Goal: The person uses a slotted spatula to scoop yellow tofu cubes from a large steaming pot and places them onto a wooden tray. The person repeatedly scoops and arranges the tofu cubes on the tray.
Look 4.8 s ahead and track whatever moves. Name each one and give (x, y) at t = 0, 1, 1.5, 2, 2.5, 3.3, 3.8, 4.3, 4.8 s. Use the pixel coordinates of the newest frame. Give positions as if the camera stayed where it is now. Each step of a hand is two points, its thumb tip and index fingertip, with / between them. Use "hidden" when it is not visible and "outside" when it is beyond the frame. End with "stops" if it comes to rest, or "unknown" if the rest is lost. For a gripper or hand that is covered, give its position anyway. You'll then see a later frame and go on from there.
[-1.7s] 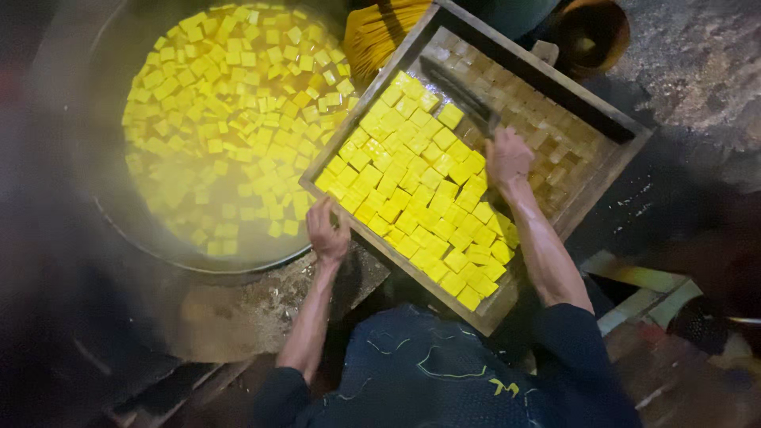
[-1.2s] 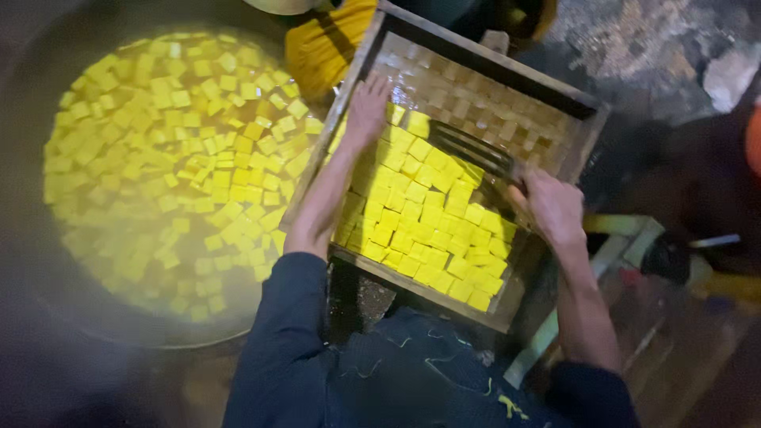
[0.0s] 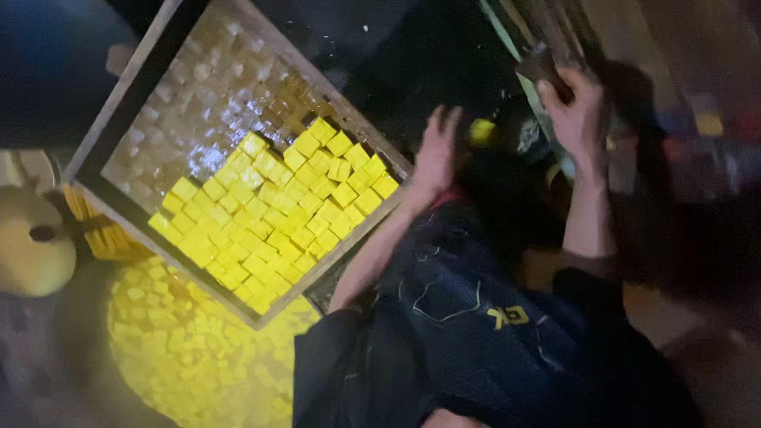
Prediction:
black slotted spatula: (537, 69) (252, 335) (237, 352) (153, 196) (155, 107) (161, 229) (273, 317) (279, 327) (266, 361)
small scoop of yellow tofu cubes: hidden hidden (228, 358) (111, 200) (119, 186) stops
left hand: (462, 153)/(457, 108) (301, 321)/(291, 328) (300, 313)/(296, 319) (267, 278)/(252, 288) (192, 223)/(174, 227) (269, 290)/(260, 298) (301, 334)/(297, 348) (311, 323)/(308, 334) (314, 322)/(310, 331)
right hand: (545, 89)/(546, 80) (260, 317)/(267, 304) (248, 348)/(256, 334) (193, 180)/(195, 167) (202, 95)/(197, 76) (213, 206)/(217, 202) (278, 301)/(278, 281) (281, 326)/(279, 310) (276, 344)/(284, 334)

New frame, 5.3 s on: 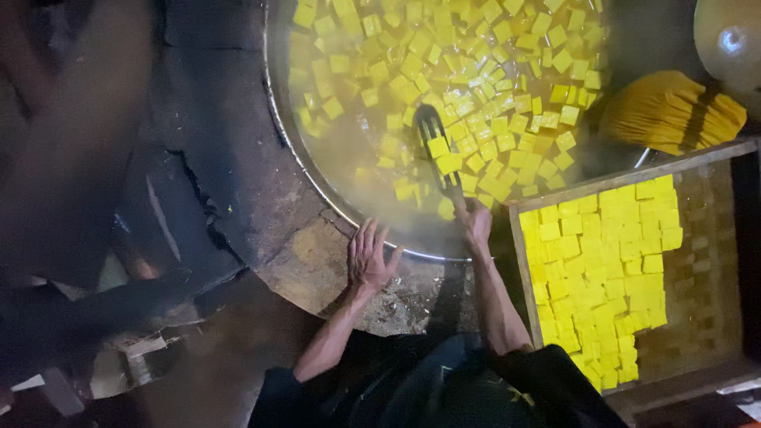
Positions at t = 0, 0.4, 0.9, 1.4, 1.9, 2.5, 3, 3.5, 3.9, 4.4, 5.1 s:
black slotted spatula: (442, 157) (436, 176) (406, 172) (391, 107) (597, 273) (668, 312) (705, 342) (664, 324) (430, 198) (429, 221) (436, 152)
row of yellow tofu cubes: (444, 155) (440, 177) (397, 151) (387, 78) (613, 253) (660, 302) (660, 315) (659, 304) (658, 295) stops
left hand: (400, 249)/(385, 225) (400, 250)/(385, 227) (397, 246)/(381, 225) (389, 242)/(375, 223) (417, 259)/(413, 241) (496, 296)/(502, 281) (628, 337)/(656, 314) (548, 313)/(559, 290) (408, 231)/(387, 204) (415, 246)/(397, 229) (409, 242)/(391, 226)
right hand: (455, 195)/(464, 197) (464, 219)/(473, 224) (412, 185)/(416, 191) (400, 146)/(397, 149) (596, 332)/(599, 325) (653, 351)/(663, 353) (671, 379)/(690, 381) (621, 371)/(617, 365) (461, 241)/(465, 238) (449, 243)/(454, 241) (438, 199)/(437, 198)

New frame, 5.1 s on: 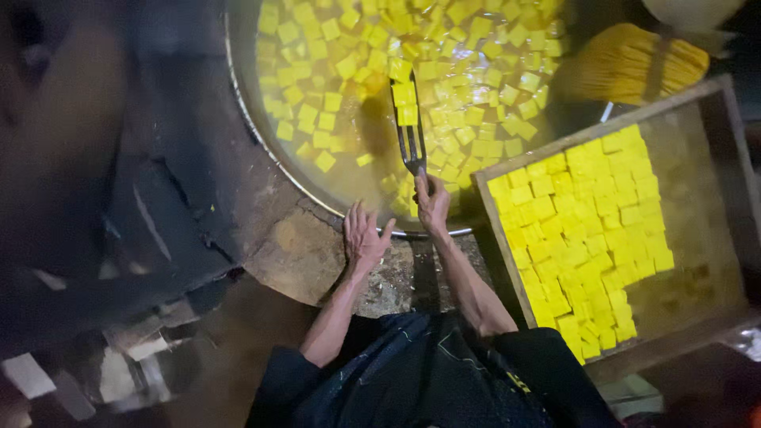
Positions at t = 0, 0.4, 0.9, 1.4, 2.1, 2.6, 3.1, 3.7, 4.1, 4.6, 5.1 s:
black slotted spatula: (409, 128) (520, 158) (659, 352) (648, 349) (671, 362) (651, 276) (413, 168) (352, 132) (396, 131) (512, 172) (404, 162)
row of three yellow tofu cubes: (404, 95) (532, 137) (670, 330) (636, 331) (632, 324) (636, 315) (641, 306) stops
scoop of yellow tofu cubes: hidden hidden hidden hidden hidden hidden hidden (316, 114) (392, 116) (525, 176) (397, 153)
left hand: (394, 220)/(376, 206) (378, 215)/(363, 207) (447, 213)/(445, 202) (621, 304)/(635, 293) (610, 300)/(637, 300) (486, 219)/(491, 198) (388, 203)/(363, 178) (386, 218)/(362, 197) (374, 213)/(361, 195) (383, 203)/(365, 183) (377, 192)/(354, 173)
right hand: (416, 173)/(417, 174) (523, 232)/(520, 228) (662, 410)/(670, 409) (654, 410)/(668, 415) (657, 415)/(672, 420) (648, 341)/(656, 339) (432, 193)/(447, 193) (372, 143)/(381, 138) (443, 177)/(443, 171) (535, 234)/(541, 234) (413, 180)/(427, 183)

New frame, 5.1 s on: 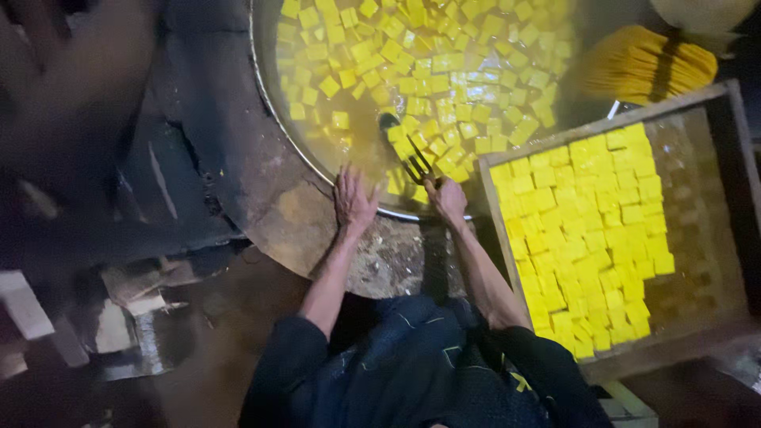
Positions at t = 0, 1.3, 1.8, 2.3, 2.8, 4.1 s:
black slotted spatula: (411, 155) (649, 344) (668, 354) (698, 366) (457, 161) (456, 137)
scoop of yellow tofu cubes: (404, 140) (679, 338) (683, 354) (661, 328) (665, 322) hidden
left hand: (382, 180)/(362, 160) (510, 242)/(516, 223) (620, 323)/(632, 309) (624, 325)/(631, 297) (397, 200)/(378, 179) (370, 218)/(355, 199)
right hand: (418, 172)/(432, 178) (659, 403)/(665, 404) (665, 408)/(680, 416) (678, 423)/(683, 425) (485, 221)/(485, 217) (487, 203)/(486, 202)

